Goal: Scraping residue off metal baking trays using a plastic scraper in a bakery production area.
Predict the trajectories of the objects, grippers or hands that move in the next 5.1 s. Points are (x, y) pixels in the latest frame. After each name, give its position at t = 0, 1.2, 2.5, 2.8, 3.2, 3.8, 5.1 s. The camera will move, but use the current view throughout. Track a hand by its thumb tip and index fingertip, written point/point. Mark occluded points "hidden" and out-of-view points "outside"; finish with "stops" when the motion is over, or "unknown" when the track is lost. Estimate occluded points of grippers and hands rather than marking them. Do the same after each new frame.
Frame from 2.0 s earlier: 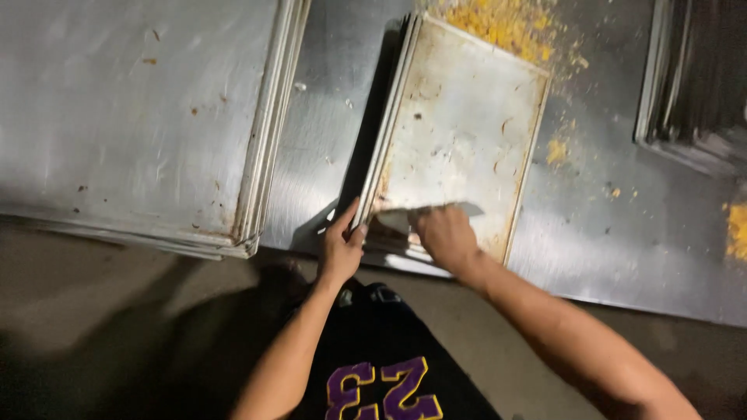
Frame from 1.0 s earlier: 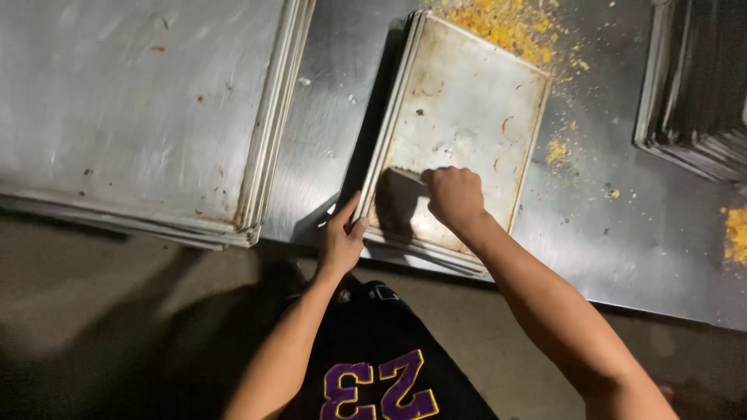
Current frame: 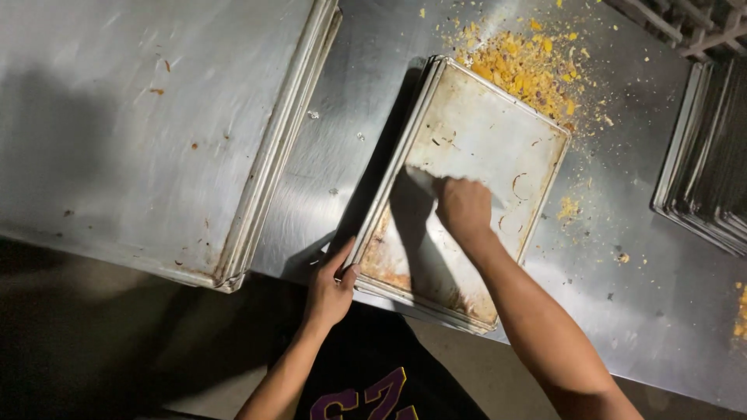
white plastic scraper: (451, 189) (428, 268) (443, 305) (452, 315) (508, 156) (453, 318) (423, 288)
metal baking tray with brown stains: (462, 192) (462, 195) (457, 194) (451, 195) (456, 195) (447, 197) (443, 199)
left hand: (358, 266)/(353, 237) (356, 272)/(351, 241) (353, 272)/(347, 243) (352, 277)/(344, 248) (351, 280)/(346, 251) (346, 281)/(341, 252) (342, 280)/(335, 251)
right hand: (450, 187)/(448, 188) (475, 291)/(454, 262) (470, 322)/(455, 288) (461, 320)/(448, 297) (521, 175)/(515, 169) (457, 322)/(451, 302) (430, 296)/(419, 276)

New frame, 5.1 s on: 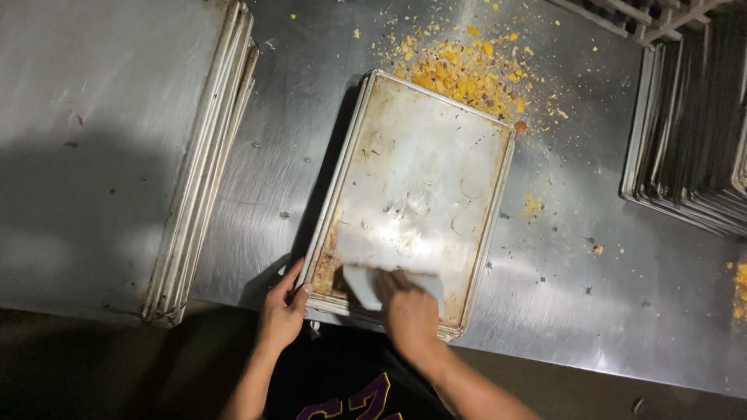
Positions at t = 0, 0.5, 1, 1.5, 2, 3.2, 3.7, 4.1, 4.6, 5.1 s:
white plastic scraper: (392, 288) (512, 77) (504, 279) (618, 252) (553, 296) (371, 331) (389, 201) (416, 87) (401, 307) (425, 260)
metal baking tray with brown stains: (409, 201) (405, 212) (428, 233) (574, 182) (205, 134) (45, 150) stops
metal baking tray with yellowed edge: hidden hidden hidden (420, 271) (420, 271) (409, 208) (401, 202) (395, 202) (404, 202) (409, 202)
left hand: (311, 288)/(304, 261) (305, 288)/(294, 255) (338, 264)/(325, 268) (477, 265)/(473, 263) outside (319, 292)/(320, 261) (311, 290)/(315, 260) (304, 288)/(308, 258) (310, 291)/(312, 260) (308, 296)/(310, 266)
right hand: (400, 296)/(387, 277) (511, 99)/(524, 84) (518, 283)/(516, 268) (564, 258)/(576, 248) (546, 298)/(565, 291) (390, 345)/(361, 319) (393, 203)/(391, 199) (429, 98)/(426, 89) (430, 326)/(411, 297) (440, 270)/(427, 249)

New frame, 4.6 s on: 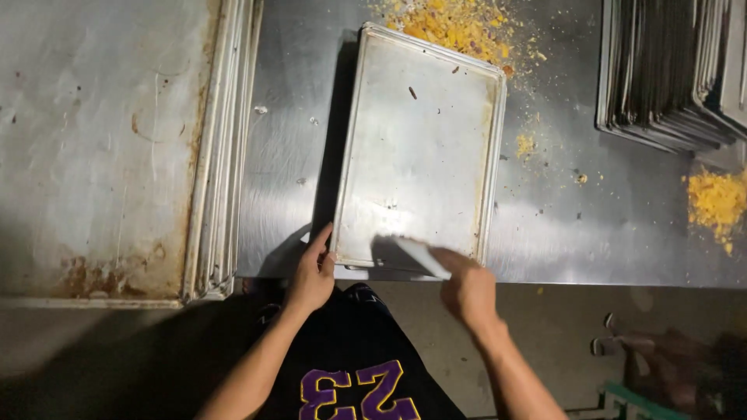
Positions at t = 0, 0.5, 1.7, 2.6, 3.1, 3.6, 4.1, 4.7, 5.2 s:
white plastic scraper: (425, 257) (439, 211) (400, 209) (617, 175) (514, 94) (537, 219) (480, 225) (401, 260) (399, 91)
metal baking tray with yellowed edge: (418, 152) (421, 155) (413, 157) (389, 107) (348, 24) (101, 206) (50, 49) (56, 103) (56, 103)
metal baking tray with curved marks: hidden hidden hidden (458, 194) (458, 194) (458, 194) (458, 194) (417, 138) (415, 128)
left hand: (333, 255)/(330, 225) (332, 260)/(329, 231) (324, 260)/(322, 230) (291, 136)/(284, 154) (122, 115)/(114, 134) outside outside (343, 232)/(330, 223) (340, 229)/(327, 224)
right hand: (455, 270)/(434, 246) (455, 219)/(440, 201) (406, 206)/(393, 198) (603, 182)/(626, 169) (501, 113)/(531, 94) (534, 225)/(556, 213) (474, 243)/(481, 224) (416, 271)/(386, 248) (405, 94)/(403, 98)

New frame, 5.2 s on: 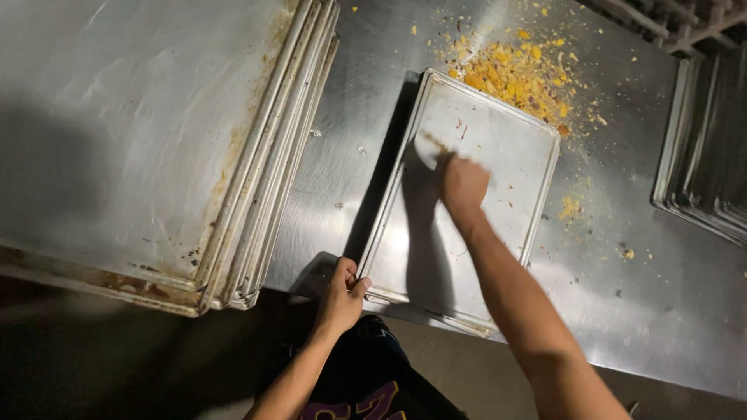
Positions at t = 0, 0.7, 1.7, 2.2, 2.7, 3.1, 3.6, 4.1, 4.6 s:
white plastic scraper: (444, 157) (453, 285) (498, 112) (463, 331) (506, 133) (485, 173) (434, 311) (483, 101) (564, 235)
metal baking tray with curved marks: (458, 198) (456, 202) (453, 205) (464, 204) (458, 211) (457, 201) (453, 197) (447, 202) (450, 213)
left hand: (368, 280)/(356, 273) (364, 282)/(351, 275) (361, 282)/(346, 277) (366, 289)/(353, 284) (359, 291)/(348, 287) (358, 279)/(344, 279) (358, 280)/(345, 281) (354, 283)/(341, 281) (354, 291)/(345, 286)
right hand: (450, 161)/(447, 164) (477, 303)/(457, 275) (512, 128)/(508, 113) (470, 346)/(458, 314) (518, 145)/(510, 133) (504, 193)/(494, 169) (438, 326)/(422, 298) (496, 106)/(500, 109) (566, 236)/(574, 222)

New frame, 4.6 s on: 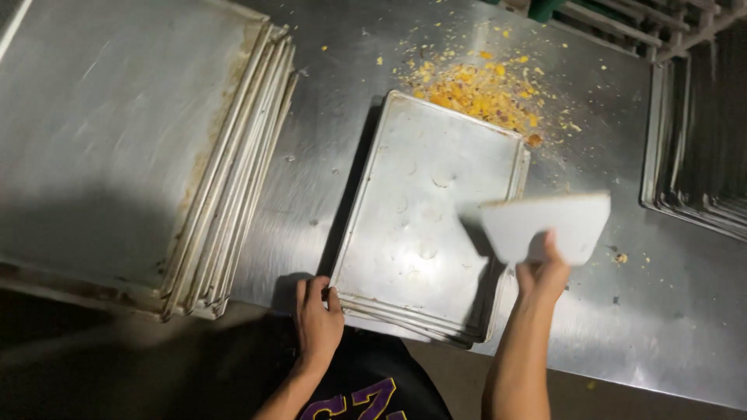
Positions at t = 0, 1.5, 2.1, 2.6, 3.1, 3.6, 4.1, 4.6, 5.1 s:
white plastic scraper: (545, 229) (575, 232) (510, 262) (393, 280) (399, 299) (418, 181) (456, 107) (415, 306) (471, 108)
metal baking tray with curved marks: (426, 210) (281, 134) (127, 131) (121, 122) stops
silver metal baking tray: hidden (438, 207) (438, 207) (438, 207) (443, 197) (442, 195) (436, 198) (441, 191) (442, 200)
left hand: (334, 289)/(326, 284) (5, 213)/(23, 207) outside (246, 285)/(231, 258) (344, 269)/(344, 233) (344, 262)/(343, 230) (342, 261)/(343, 229) (344, 265)/(344, 232) (342, 268)/(343, 234)
right hand: (545, 229)/(556, 216) (566, 243)/(598, 227) (503, 273)/(529, 262) (437, 299)/(408, 266) (415, 317)/(386, 287) (426, 185)/(424, 187) (463, 122)/(463, 108) (420, 315)/(409, 290) (481, 116)/(477, 113)

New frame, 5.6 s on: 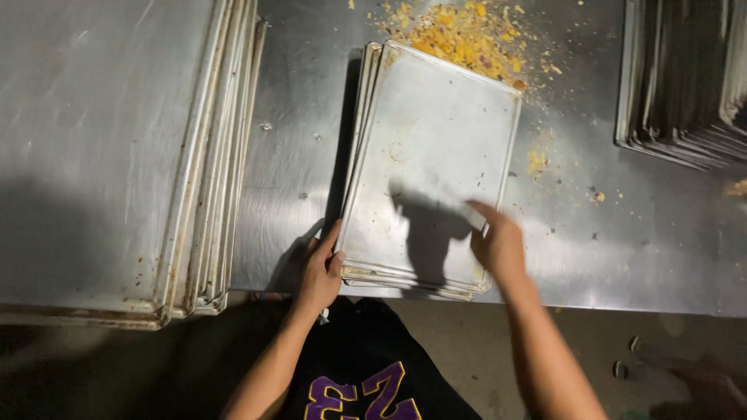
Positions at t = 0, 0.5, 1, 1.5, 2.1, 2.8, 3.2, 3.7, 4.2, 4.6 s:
white plastic scraper: (465, 210) (438, 255) (468, 61) (431, 253) (500, 33) (529, 107) (554, 237) (504, 239) (407, 279) (421, 290)
silver metal baking tray: (430, 166) (431, 159) (428, 154) (428, 172) (418, 180) (702, 101) (94, 204) (80, 125) outside outside
left hand: (344, 252)/(342, 219) (343, 259)/(339, 225) (339, 257)/(333, 224) (330, 269)/(328, 234) (319, 271)/(317, 246) (544, 275)/(480, 274) outside outside (319, 292)/(310, 261) (351, 270)/(344, 230)
right hand: (478, 226)/(465, 197) (459, 270)/(441, 251) (481, 72)/(475, 66) (453, 261)/(430, 242) (509, 59)/(510, 40) (514, 137)/(525, 132) (547, 242)/(563, 232) (500, 250)/(511, 242) (442, 298)/(417, 268) (428, 296)/(405, 277)

